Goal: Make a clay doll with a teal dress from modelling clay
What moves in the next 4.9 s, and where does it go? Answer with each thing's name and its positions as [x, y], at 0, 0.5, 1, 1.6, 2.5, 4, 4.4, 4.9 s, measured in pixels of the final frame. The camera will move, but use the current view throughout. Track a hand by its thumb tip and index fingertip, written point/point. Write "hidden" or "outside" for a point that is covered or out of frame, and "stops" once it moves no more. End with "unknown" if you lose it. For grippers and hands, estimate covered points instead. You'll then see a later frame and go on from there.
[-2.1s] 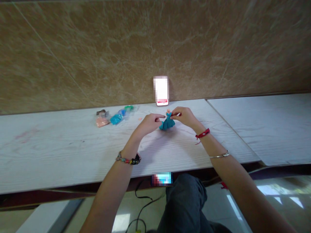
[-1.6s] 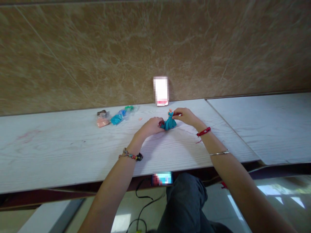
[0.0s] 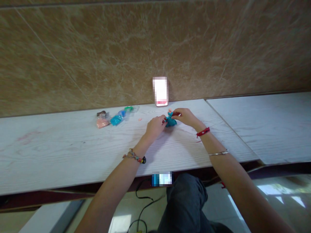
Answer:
clay doll in teal dress: [170, 120] [170, 120] [170, 121] [171, 119] [171, 119] [166, 121] [167, 124] [166, 126]
left hand: [166, 122]/[166, 122] [165, 123]/[166, 120] [164, 126]/[163, 122] [167, 120]/[165, 120] [168, 125]/[164, 116] [164, 115]/[163, 116] [163, 118]/[162, 110] [164, 122]/[166, 121]
right hand: [172, 117]/[171, 118] [172, 117]/[171, 119] [173, 119]/[170, 117] [173, 116]/[172, 119] [174, 121]/[172, 119] [171, 120]/[168, 114] [170, 121]/[167, 112] [170, 126]/[166, 115]

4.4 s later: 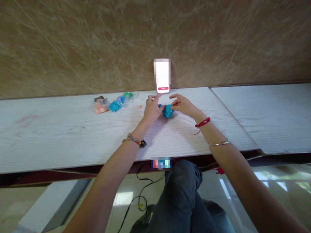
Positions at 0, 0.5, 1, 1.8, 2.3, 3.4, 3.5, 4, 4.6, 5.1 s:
clay doll in teal dress: [167, 111] [167, 114] [168, 115] [168, 115] [168, 114] [168, 114] [168, 114] [167, 113] [165, 114] [164, 105]
left hand: [164, 106]/[163, 97] [165, 110]/[167, 108] [167, 112]/[168, 110] [167, 112]/[169, 111] [168, 114]/[169, 111] [168, 115]/[168, 113] [168, 115]/[168, 113] [168, 112]/[168, 109] [161, 117]/[162, 107] [161, 102]/[160, 98]
right hand: [171, 108]/[168, 99] [171, 114]/[167, 102] [171, 114]/[167, 107] [172, 113]/[169, 108] [172, 114]/[170, 108] [172, 114]/[171, 109] [172, 114]/[171, 110] [170, 111]/[170, 108] [168, 112]/[166, 111] [169, 105]/[168, 103]

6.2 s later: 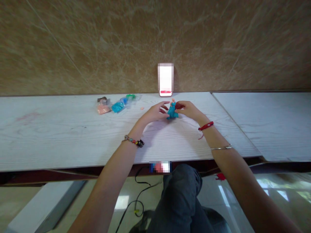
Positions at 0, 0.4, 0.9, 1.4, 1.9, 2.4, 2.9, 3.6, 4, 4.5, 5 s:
left hand: [167, 115]/[169, 103] [167, 114]/[170, 107] [167, 112]/[170, 112] [170, 119]/[173, 114] [167, 119]/[170, 121] [169, 117]/[172, 114] [170, 116]/[172, 116] [163, 112]/[165, 110] [166, 111]/[168, 111] [168, 112]/[169, 106] [166, 109]/[165, 106]
right hand: [175, 112]/[173, 109] [178, 113]/[177, 110] [180, 110]/[176, 105] [179, 112]/[179, 109] [179, 105]/[179, 99] [177, 107]/[174, 100] [178, 110]/[174, 100] [178, 112]/[174, 98] [177, 110]/[174, 100] [180, 104]/[179, 100] [179, 105]/[178, 100]

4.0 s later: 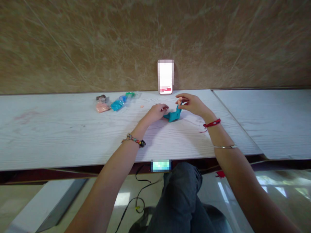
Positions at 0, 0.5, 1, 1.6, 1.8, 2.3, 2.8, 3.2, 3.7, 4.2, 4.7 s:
clay doll in teal dress: [175, 114] [175, 107] [173, 107] [172, 110] [171, 113] [172, 111] [177, 108] [173, 111] stops
left hand: [166, 109]/[169, 109] [168, 110]/[169, 104] [166, 107]/[166, 104] [160, 107]/[163, 104] [159, 108]/[163, 105] [168, 116]/[170, 109] [166, 113]/[170, 112] [161, 111]/[166, 109] [157, 108]/[165, 105] [155, 107]/[161, 105] [169, 117]/[171, 111]
right hand: [177, 108]/[174, 98] [180, 102]/[180, 97] [179, 103]/[178, 98] [176, 103]/[173, 91] [174, 106]/[171, 93] [172, 107]/[173, 102] [174, 103]/[178, 104] [172, 108]/[174, 105] [172, 108]/[171, 99] [178, 99]/[177, 97] [174, 111]/[172, 107]

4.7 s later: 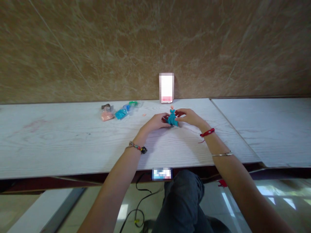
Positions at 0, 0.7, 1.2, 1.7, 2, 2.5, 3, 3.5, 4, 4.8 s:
left hand: [170, 125]/[171, 119] [169, 125]/[172, 111] [170, 125]/[171, 110] [168, 119]/[166, 109] [157, 115]/[159, 111] [125, 110]/[124, 105] [125, 118]/[124, 112] [124, 118]/[122, 112] [124, 118]/[121, 113] [121, 116]/[118, 106]
right hand: [175, 119]/[173, 115] [177, 120]/[173, 113] [177, 123]/[173, 114] [176, 120]/[174, 111] [176, 118]/[176, 113] [159, 112]/[156, 111] [128, 112]/[126, 111] [123, 114]/[125, 117] [123, 116]/[125, 116] [162, 114]/[162, 112]

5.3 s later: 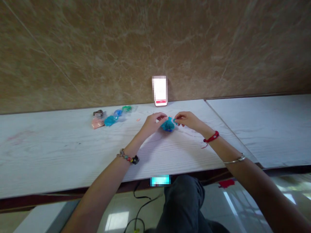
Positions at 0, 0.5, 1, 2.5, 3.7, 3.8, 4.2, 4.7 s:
plastic bag of teal clay: [111, 120] [111, 120] [113, 120] [117, 120] [120, 119] [120, 118] [119, 117] [117, 120]
small piece of teal clay: [174, 120] [176, 121] [154, 119] hidden [128, 117] [128, 114] [157, 100] hidden
left hand: [165, 119]/[166, 118] [161, 119]/[162, 121] [118, 122]/[114, 114] [122, 121]/[122, 117] [124, 121]/[123, 117] [124, 121]/[123, 117] [119, 121]/[118, 113] [140, 119]/[144, 113]
right hand: [175, 122]/[174, 121] [174, 123]/[174, 121] [151, 117]/[150, 119] [125, 123]/[122, 122] [127, 115]/[127, 118] [126, 112]/[127, 114] [154, 95]/[155, 95] [181, 120]/[180, 122]

